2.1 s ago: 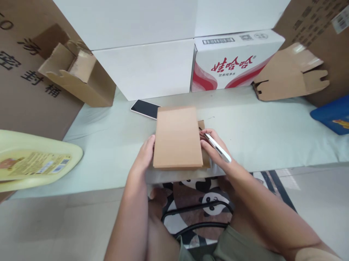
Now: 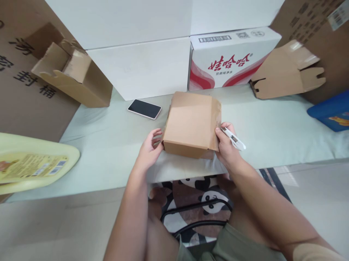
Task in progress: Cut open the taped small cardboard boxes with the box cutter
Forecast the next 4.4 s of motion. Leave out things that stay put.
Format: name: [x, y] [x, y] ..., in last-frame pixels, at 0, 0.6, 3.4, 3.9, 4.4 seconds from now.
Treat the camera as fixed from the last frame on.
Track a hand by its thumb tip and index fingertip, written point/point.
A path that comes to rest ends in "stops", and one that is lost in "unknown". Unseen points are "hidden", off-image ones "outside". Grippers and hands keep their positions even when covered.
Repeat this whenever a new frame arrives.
small brown cardboard box: [191, 125] [184, 126] hidden [178, 152] [160, 132]
white box cutter: [233, 138] [234, 139] hidden [244, 140] [238, 139]
left hand: [165, 142]/[161, 131] [170, 151]/[167, 141] unknown

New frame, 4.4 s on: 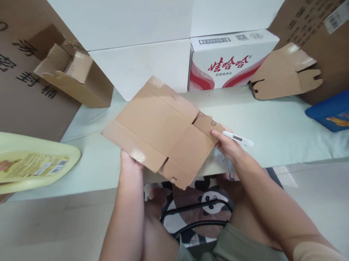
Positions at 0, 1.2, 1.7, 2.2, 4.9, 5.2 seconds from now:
small brown cardboard box: [161, 132] hidden hidden [276, 74] stops
small brown cardboard box with torn flap: [77, 78] [77, 78] [77, 78] [77, 78] [175, 146] [177, 138]
white box cutter: [238, 138] hidden hidden hidden [239, 181] [227, 167]

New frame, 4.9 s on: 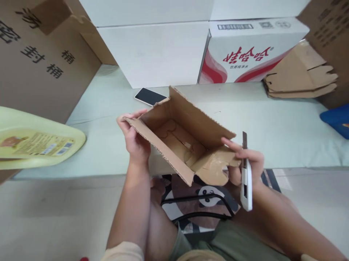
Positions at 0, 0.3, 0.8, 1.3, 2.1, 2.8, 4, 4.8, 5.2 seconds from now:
small brown cardboard box with torn flap: [183, 138] [185, 129] [177, 137] [180, 139] [179, 138] [169, 136] [165, 140] [164, 143] [164, 143]
white box cutter: [246, 178] [236, 163] [229, 167] [228, 171] [224, 169] [218, 156] [221, 158] stops
left hand: [134, 127]/[132, 121] [140, 122]/[140, 123] [142, 124]/[139, 115] [153, 124]/[157, 116] [155, 125]/[162, 118] [139, 123]/[143, 116] [133, 126]/[138, 115] [132, 126]/[137, 118] [133, 126]/[137, 118]
right hand: [221, 163]/[228, 157] [215, 147]/[231, 143] [202, 160]/[218, 151] [204, 160]/[212, 153] [201, 156]/[210, 152] [200, 143]/[203, 140] [202, 144]/[204, 142] stops

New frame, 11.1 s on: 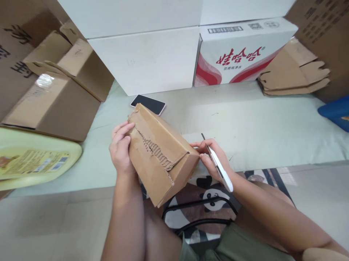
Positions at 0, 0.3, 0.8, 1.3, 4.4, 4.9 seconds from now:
small brown cardboard box with torn flap: [162, 154] [162, 154] [162, 154] [162, 154] [175, 127] [163, 123]
white box cutter: [220, 167] [220, 167] [220, 167] [220, 167] [236, 162] [222, 161]
left hand: [130, 136]/[134, 127] [129, 136]/[134, 127] [129, 137]/[133, 127] [129, 136]/[134, 126] [146, 134]/[151, 129] [144, 131]/[148, 126]
right hand: [198, 155]/[201, 151] [198, 155]/[201, 152] [199, 155]/[201, 152] [198, 155]/[201, 152] [212, 149]/[216, 137] [198, 156]/[211, 141]

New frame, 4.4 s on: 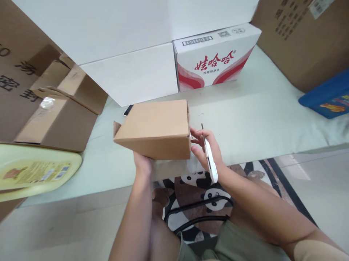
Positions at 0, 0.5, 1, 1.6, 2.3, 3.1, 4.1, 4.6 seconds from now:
small brown cardboard box with torn flap: [157, 130] [147, 128] [166, 121] [168, 132] [173, 131] [172, 122] [166, 123] [166, 124]
white box cutter: [210, 157] [197, 158] [205, 145] [217, 136] [222, 131] [221, 136] [208, 142] [212, 142]
left hand: [134, 140]/[139, 135] [132, 137]/[137, 133] [143, 140]/[148, 141] [132, 141]/[137, 143] [155, 154]/[150, 145] [150, 137]/[145, 138] [138, 134]/[136, 142] [137, 135]/[134, 142]
right hand: [188, 147]/[193, 136] [178, 155]/[186, 140] [191, 136]/[202, 129] [198, 128]/[204, 128] [204, 125]/[211, 126] [200, 128]/[206, 127] [190, 138]/[196, 131] [193, 136]/[196, 134]

